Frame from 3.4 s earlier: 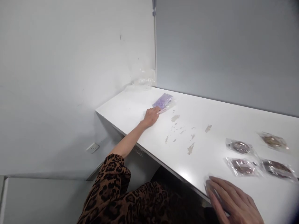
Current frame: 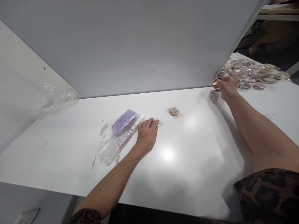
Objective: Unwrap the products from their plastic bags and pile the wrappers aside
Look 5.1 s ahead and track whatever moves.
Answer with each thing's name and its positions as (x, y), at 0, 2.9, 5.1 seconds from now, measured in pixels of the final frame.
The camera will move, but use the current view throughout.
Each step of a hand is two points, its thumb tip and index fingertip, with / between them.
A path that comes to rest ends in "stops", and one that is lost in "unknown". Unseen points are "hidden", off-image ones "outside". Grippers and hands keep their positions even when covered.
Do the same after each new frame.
purple patterned sachets: (124, 122) (124, 122) (109, 118)
clear plastic sachet wrapper: (125, 123) (125, 123) (108, 116)
left hand: (155, 128)/(159, 122) (167, 127)/(169, 123) (109, 115)/(110, 120)

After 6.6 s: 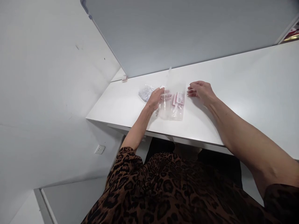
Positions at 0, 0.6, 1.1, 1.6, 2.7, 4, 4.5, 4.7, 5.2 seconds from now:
purple patterned sachets: (147, 93) (147, 93) (147, 93) (147, 93) (147, 93) (172, 90) (174, 96) (174, 98) (175, 95)
clear plastic sachet wrapper: (147, 93) (147, 93) (147, 93) (147, 93) (147, 93) (172, 89) (174, 94) (174, 95) (176, 93)
clear plastic box wrapper: (171, 98) (177, 77) (174, 56) (154, 56) (106, 109) (108, 109) stops
small red and white box: (176, 100) (192, 101) (186, 102) (182, 112) (177, 109) hidden hidden hidden hidden
small red and white box: (180, 99) (198, 99) (196, 102) (196, 102) (180, 109) (186, 104) stops
left hand: (167, 86)/(164, 91) (150, 64)/(162, 64) (138, 53)/(159, 38) (101, 29)/(126, 9) (105, 113)/(102, 113) (175, 93)/(163, 83) (165, 91)/(166, 87) (165, 93)/(166, 89) (165, 90)/(163, 86)
right hand: (189, 86)/(190, 86) (198, 81)/(200, 80) (196, 80)/(197, 79) (190, 79)/(191, 81) (176, 116)/(173, 110) (174, 99)/(180, 88) (175, 96)/(184, 93) (177, 95)/(183, 92) (182, 88)/(187, 89)

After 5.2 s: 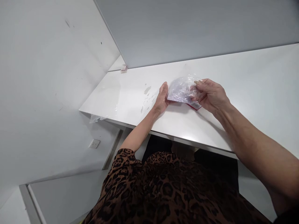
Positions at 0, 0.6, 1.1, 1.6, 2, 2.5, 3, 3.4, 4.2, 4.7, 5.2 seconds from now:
purple patterned sachets: (182, 91) (184, 94) (190, 100) (184, 89) (201, 74) (189, 79) (181, 86) (169, 80) (197, 90) (193, 92) (190, 89)
clear plastic sachet wrapper: (184, 88) (187, 89) (188, 94) (179, 84) (192, 63) (179, 78) (171, 84) (182, 71) (177, 93) (180, 104) (180, 99)
left hand: (171, 85)/(168, 80) (182, 102)/(179, 84) (184, 94)/(183, 89) (159, 81)/(168, 79) (184, 93)/(170, 81) (172, 85)/(180, 81) (170, 85)/(180, 82) (154, 84)/(162, 79) (189, 109)/(194, 94) (166, 77)/(173, 85) (168, 72)/(167, 78)
right hand: (193, 83)/(197, 85) (199, 77)/(207, 80) (201, 75)/(199, 74) (188, 86)/(195, 84) (199, 77)/(215, 80) (193, 81)/(198, 85) (184, 89)/(188, 88) (229, 70)/(235, 72) (204, 70)/(193, 72) (197, 76)/(189, 74) (210, 66)/(191, 73)

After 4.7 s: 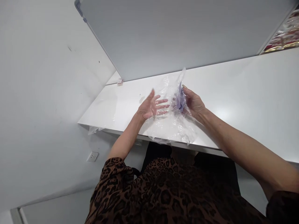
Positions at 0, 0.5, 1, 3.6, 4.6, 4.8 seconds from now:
purple patterned sachets: (180, 100) (178, 97) (168, 97) (188, 94) (159, 86) (164, 85)
clear plastic sachet wrapper: (171, 111) (171, 106) (157, 90) (100, 113) (98, 116) (98, 116)
left hand: (155, 88)/(164, 94) (157, 85)/(156, 89) (142, 75)/(149, 75) (113, 117)/(111, 115) (157, 86)/(157, 86) (160, 86)/(160, 85)
right hand: (180, 87)/(175, 85) (188, 79)/(177, 84) (183, 82)/(176, 90) (186, 93)/(190, 90) (195, 106)/(203, 101) (197, 114)/(208, 110)

